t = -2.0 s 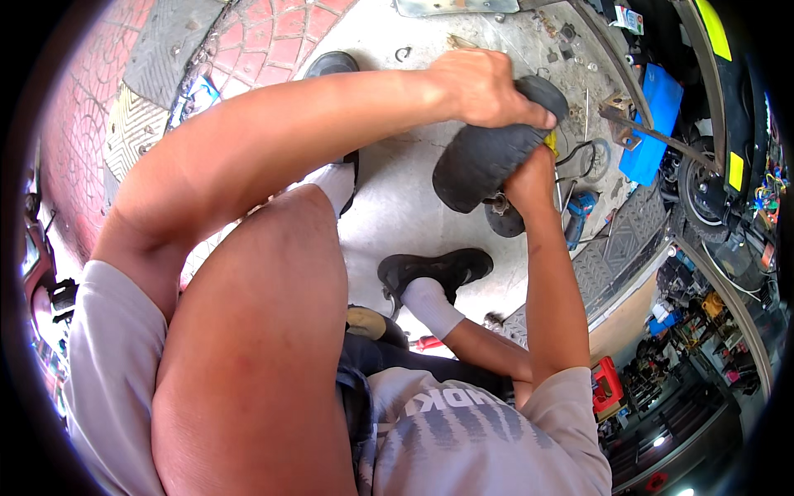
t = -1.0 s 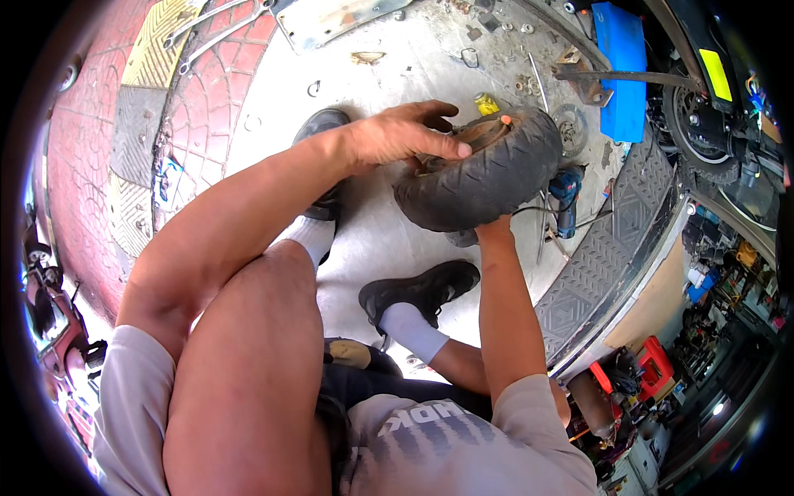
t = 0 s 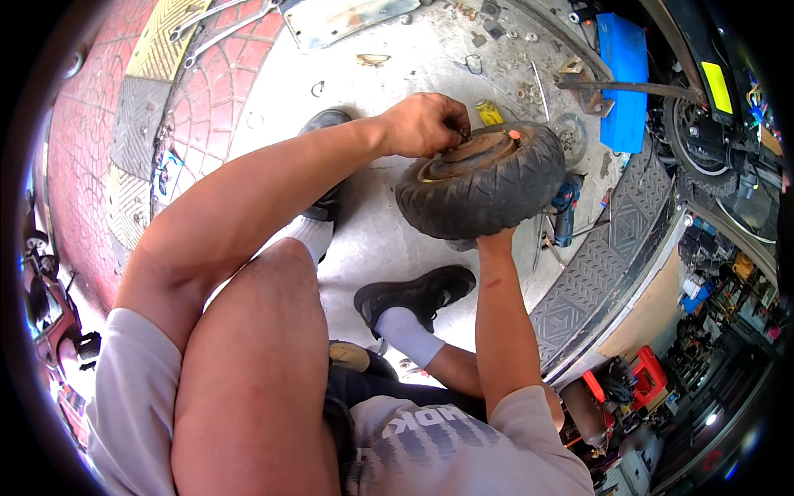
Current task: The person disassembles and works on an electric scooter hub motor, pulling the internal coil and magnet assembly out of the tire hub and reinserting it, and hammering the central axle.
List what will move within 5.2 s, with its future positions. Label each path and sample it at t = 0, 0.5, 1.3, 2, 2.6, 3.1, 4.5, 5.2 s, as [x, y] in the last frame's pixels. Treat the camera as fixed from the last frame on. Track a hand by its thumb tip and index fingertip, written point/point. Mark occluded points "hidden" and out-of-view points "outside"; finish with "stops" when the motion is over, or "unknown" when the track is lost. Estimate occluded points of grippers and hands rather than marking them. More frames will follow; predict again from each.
black scooter tire with metal hub: [483, 180] [484, 179] [479, 182] [483, 185] [482, 181] [495, 183] [442, 162] [426, 157]
motor coil assembly with axle and cable: [463, 244] [460, 243] [506, 242] [506, 242] [506, 242] [506, 242] [485, 221] [545, 245]
left hand: [455, 141]/[464, 133] [461, 138]/[462, 136] [466, 135]/[465, 135] [411, 85]/[410, 90] [441, 151]/[442, 140] [363, 119]/[327, 121] [445, 111]/[421, 81] [426, 106]/[401, 89]
right hand: [469, 192]/[489, 167] [465, 193]/[485, 167] [511, 157]/[551, 134] [513, 178]/[544, 139] [488, 155]/[529, 116] [509, 146]/[537, 114] [504, 249]/[491, 227] [591, 282]/[580, 243]

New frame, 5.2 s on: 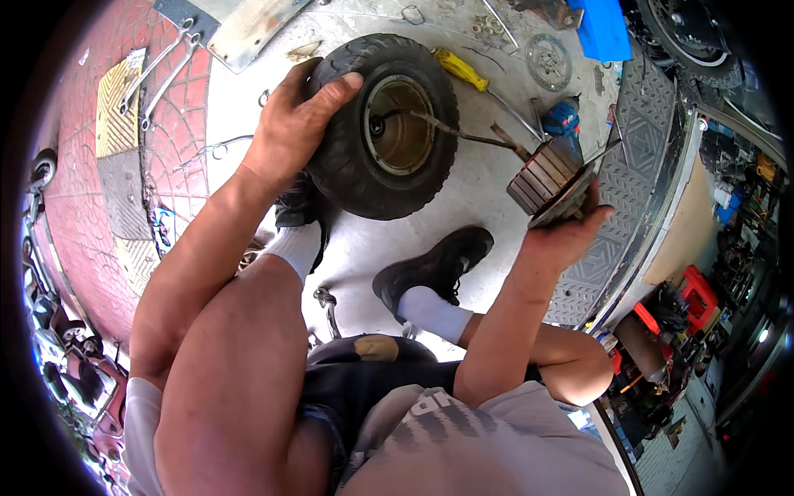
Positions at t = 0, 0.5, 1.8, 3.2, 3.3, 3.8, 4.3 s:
motor coil assembly with axle and cable: [552, 182] [527, 167] [493, 124] [459, 108] [464, 103] [466, 138] [471, 136]
left hand: [353, 75]/[336, 68] [403, 69]/[369, 48] [374, 48]/[362, 59] [378, 60]/[346, 54] [378, 61]/[347, 55] [360, 46]/[351, 55] [374, 53]/[353, 51]
right hand: [614, 213]/[592, 171] [628, 192]/[580, 132] [596, 152]/[554, 103] [527, 93]/[517, 69] [527, 90]/[516, 60] [527, 133]/[512, 95] [526, 133]/[513, 102]

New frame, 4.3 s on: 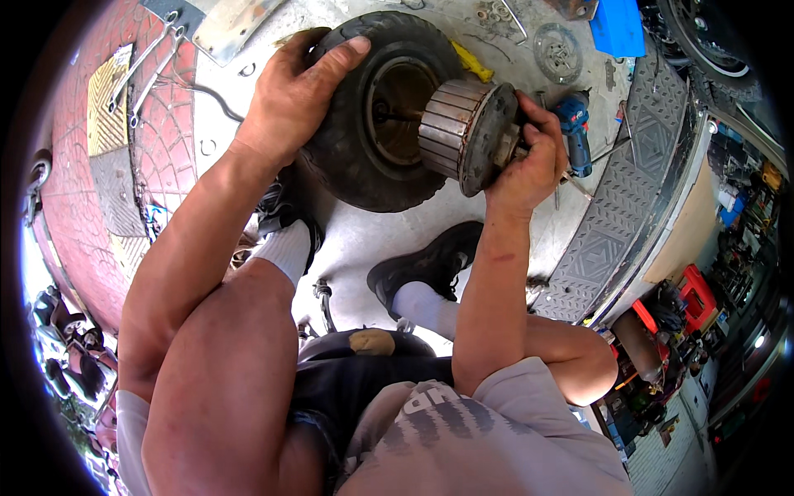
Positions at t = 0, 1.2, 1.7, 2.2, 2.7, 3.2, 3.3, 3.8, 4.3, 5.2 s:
black scooter tire with metal hub: [383, 113] [388, 114] [393, 115] [400, 116] [400, 116] [428, 122] [433, 136] [396, 187] [404, 172] [444, 150]
motor coil assembly with axle and cable: [471, 134] [451, 122] [454, 124] [464, 126] [446, 123] [449, 111] [449, 121] [433, 183] [446, 171] hidden
left hand: [364, 43]/[343, 40] [385, 49]/[340, 34] [394, 51]/[346, 36] [421, 57]/[356, 36] [415, 52]/[354, 28] [453, 72]/[378, 31] [462, 100]/[385, 46] [411, 158]/[326, 123] [419, 130]/[330, 108] [468, 198]/[407, 116]
right hand: [531, 131]/[519, 97] [518, 112]/[498, 83] [517, 112]/[500, 83] [525, 115]/[505, 84] [496, 105]/[480, 77] [493, 104]/[480, 81] [489, 115]/[477, 93] [528, 126]/[505, 117] [520, 100]/[494, 106] [485, 143]/[485, 148]

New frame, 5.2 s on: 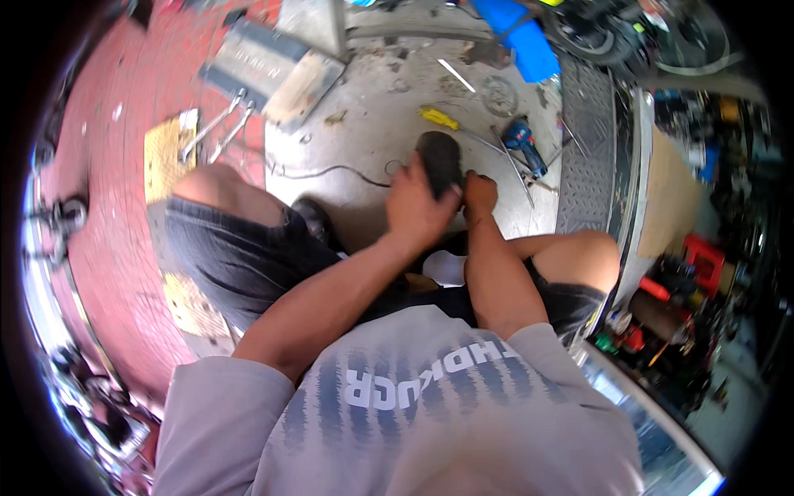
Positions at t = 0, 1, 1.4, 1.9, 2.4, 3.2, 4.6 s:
black scooter tire with metal hub: [438, 169] [453, 192] [384, 191] [384, 189] [383, 191] [381, 180] [437, 185]
left hand: [456, 190]/[415, 156] [417, 177]/[409, 181] [362, 140]/[337, 161] [355, 141]/[330, 165] [368, 146]/[333, 166] [367, 140]/[336, 164] [476, 186]/[470, 157]
right hand: [466, 175]/[468, 180] [473, 177]/[477, 183] [426, 168]/[428, 171] [406, 152]/[419, 158] [414, 162]/[427, 157] [408, 154]/[425, 150] [493, 148]/[478, 156]

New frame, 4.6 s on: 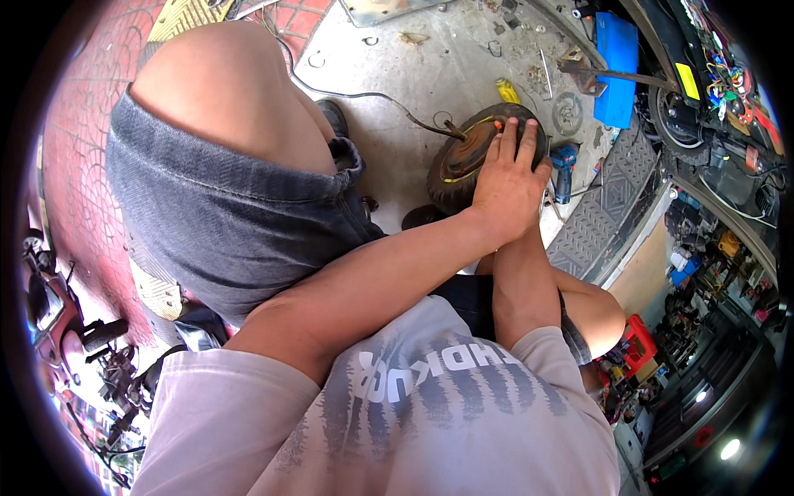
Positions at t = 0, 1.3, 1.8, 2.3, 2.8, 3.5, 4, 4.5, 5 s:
black scooter tire with metal hub: [481, 159] [428, 118] [424, 111] [433, 123] stops
motor coil assembly with axle and cable: hidden [441, 113] [441, 105] [447, 124] stops
ball-peen hammer with wooden handle: hidden hidden hidden [559, 330] [573, 234] [486, 163] [479, 163] [497, 165] [484, 161]
left hand: [535, 187]/[546, 157] [429, 85]/[385, 39] [440, 101]/[398, 50] [440, 124]/[385, 68] [437, 133]/[391, 71] stops
right hand: [546, 155]/[523, 153] [513, 313]/[514, 310] [478, 286]/[489, 285] [564, 328]/[562, 318] [605, 237]/[575, 219] [496, 156]/[464, 169] [492, 155]/[461, 171] [504, 162]/[470, 171] [493, 157]/[461, 170]

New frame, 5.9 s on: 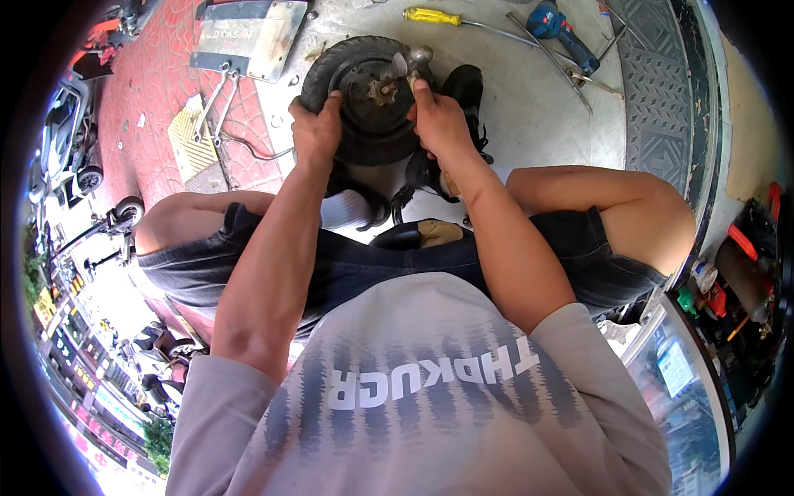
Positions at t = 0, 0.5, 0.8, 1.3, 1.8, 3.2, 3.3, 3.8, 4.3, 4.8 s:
ball-peen hammer with wooden handle: [422, 93] [419, 93] [420, 95] [430, 96] [440, 94] [460, 74] [460, 76] [439, 92] [432, 87] [465, 92]
left hand: [340, 93]/[301, 102] [343, 106]/[306, 101] [347, 111]/[306, 101] [356, 104]/[302, 94] [368, 102]/[308, 92] stops
right hand: [418, 83]/[411, 119] [417, 80]/[413, 117] [418, 81]/[413, 119] [432, 80]/[423, 117] [443, 79]/[434, 113] [444, 73]/[436, 110] [444, 75]/[437, 111] [447, 74]/[439, 110] [432, 74]/[430, 111] [475, 83]/[456, 117]

